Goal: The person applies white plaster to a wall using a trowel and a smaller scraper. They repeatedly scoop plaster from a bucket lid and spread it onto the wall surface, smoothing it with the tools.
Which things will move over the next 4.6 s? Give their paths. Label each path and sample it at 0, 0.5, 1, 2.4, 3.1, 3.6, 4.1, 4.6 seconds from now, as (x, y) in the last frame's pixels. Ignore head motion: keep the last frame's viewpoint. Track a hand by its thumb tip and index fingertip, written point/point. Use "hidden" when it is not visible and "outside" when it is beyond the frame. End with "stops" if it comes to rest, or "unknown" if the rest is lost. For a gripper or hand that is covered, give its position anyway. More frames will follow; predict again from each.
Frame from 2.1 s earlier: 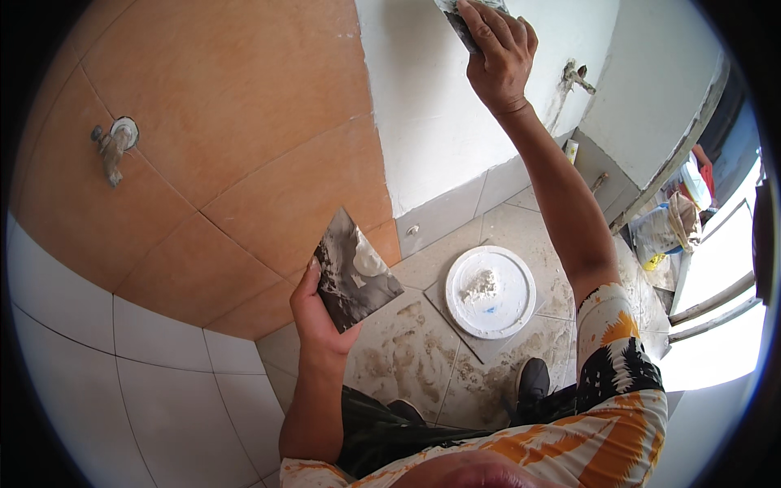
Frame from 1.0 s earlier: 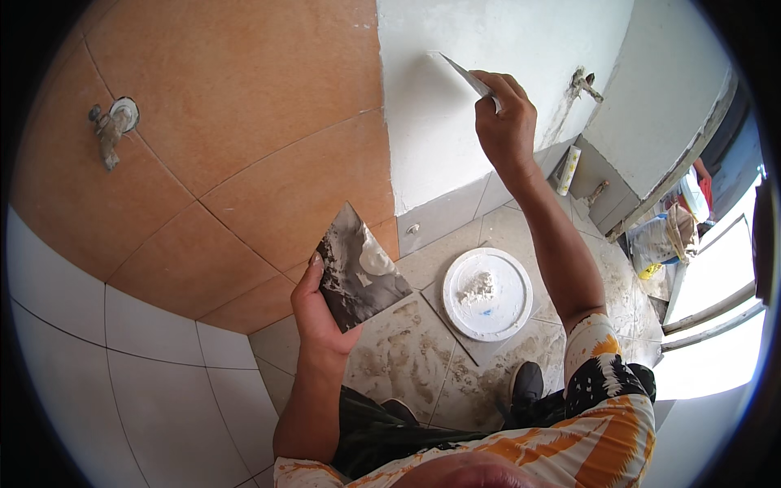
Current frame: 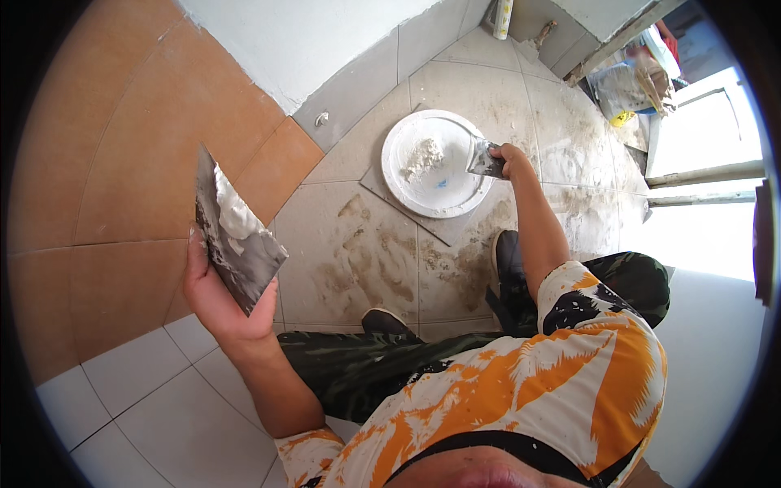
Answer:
metal scraper with plaster lump: (237, 234) (243, 220) (239, 216) (217, 214) (209, 208) (214, 210) stops
plaster-smeared metal scraper: (486, 159) hidden (333, 37) outside (365, 107) (332, 98) (316, 41) (332, 96)
left hand: (196, 225)/(217, 204) (193, 223)/(205, 189) (188, 226)/(200, 193) (170, 226)/(179, 195) (172, 219)/(179, 195) (167, 222)/(180, 194) (164, 226)/(181, 196) (160, 227)/(180, 195)

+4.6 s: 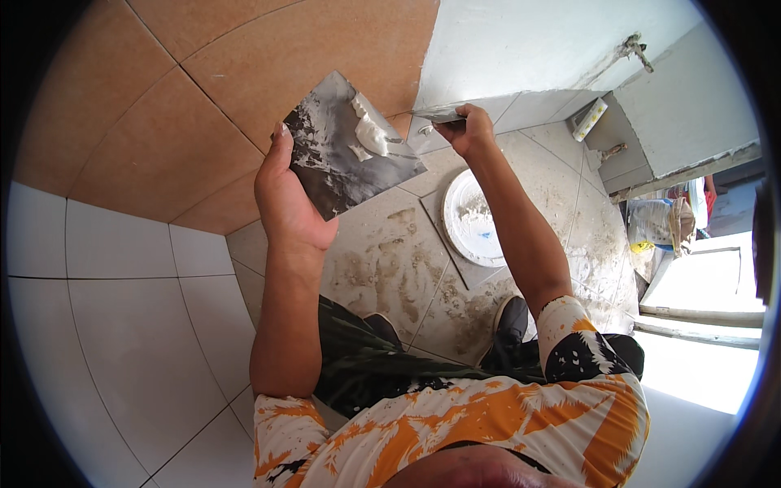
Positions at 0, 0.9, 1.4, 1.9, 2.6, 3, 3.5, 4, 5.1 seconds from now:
metal scraper with plaster lump: (345, 145) (363, 156) (346, 152) (357, 151) (376, 164) (357, 163) (323, 150) (330, 164) (331, 164)
plaster-smeared metal scraper: (442, 116) (509, 140) (483, 160) (448, 100) (502, 152) (524, 139) (470, 104) (439, 81) (453, 84)
left hand: (279, 123)/(313, 109) (309, 132)/(333, 119) (306, 127)/(332, 115) (306, 118)/(343, 111) (338, 129)/(359, 122) (324, 125)/(340, 119) (271, 126)/(294, 118) (274, 138)/(301, 124) (280, 138)/(305, 126)
right hand: (459, 107)/(448, 106) (516, 155)/(514, 135) (487, 176)/(478, 160) (469, 85)/(461, 85) (510, 164)/(486, 137) (538, 165)/(510, 139) (483, 125)/(462, 120) (456, 105)/(438, 102) (468, 102)/(449, 97)

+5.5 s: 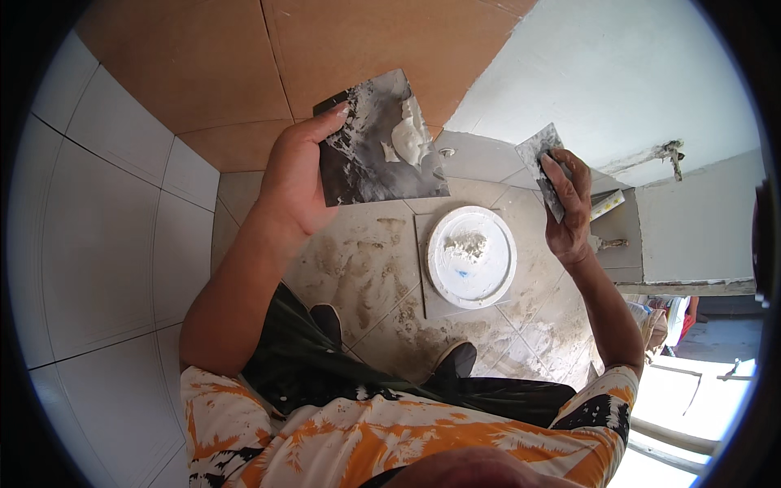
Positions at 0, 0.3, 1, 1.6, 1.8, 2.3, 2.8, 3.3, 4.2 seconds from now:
metal scraper with plaster lump: (381, 142) (390, 138) (350, 131) (361, 138) stops
plaster-smeared metal scraper: (545, 168) (496, 183) (533, 101) (471, 169) (472, 166) (475, 166) (475, 169) (510, 108) (467, 163)
left hand: (346, 108)/(372, 107) (360, 107)/(390, 100) (319, 99)/(346, 95) (327, 98)/(358, 96) stops
right hand: (543, 188)/(542, 158) (494, 202)/(485, 191) (551, 100)/(540, 97) (476, 176)/(470, 172) (477, 174)/(468, 168) (477, 173)/(469, 173) (478, 173)/(472, 170) (527, 102)/(516, 102) (469, 172)/(463, 169)

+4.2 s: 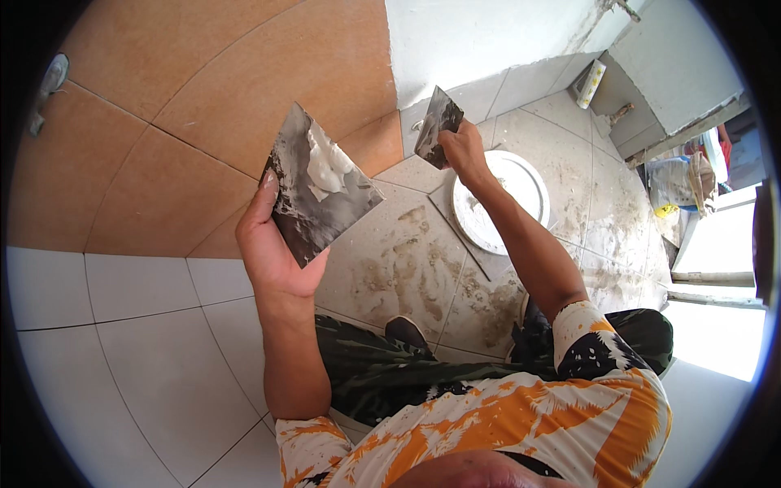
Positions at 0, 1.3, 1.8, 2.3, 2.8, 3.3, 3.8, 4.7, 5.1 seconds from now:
metal scraper with plaster lump: (317, 184) (320, 175) (303, 186) (304, 188) (306, 188) (305, 189) (303, 187) (295, 202) (306, 200)
plaster-smeared metal scraper: (438, 127) (460, 134) (444, 62) (446, 120) (443, 120) (447, 115) (434, 114) (523, 171) (516, 155)
left hand: (267, 173)/(288, 152) (266, 164)/(285, 141) (248, 181)/(268, 155) (244, 184)/(265, 158) (248, 181)/(269, 154) (248, 182)/(268, 156) (248, 180)/(269, 155) (244, 194)/(269, 168) (258, 184)/(277, 160)
right hand: (444, 134)/(438, 134) (471, 129)/(467, 128) (462, 49)/(458, 52) (452, 122)/(447, 116) (451, 121)/(447, 110) (451, 131)/(447, 115) (440, 127)/(439, 114) (535, 169)/(535, 167) (528, 156)/(524, 152)

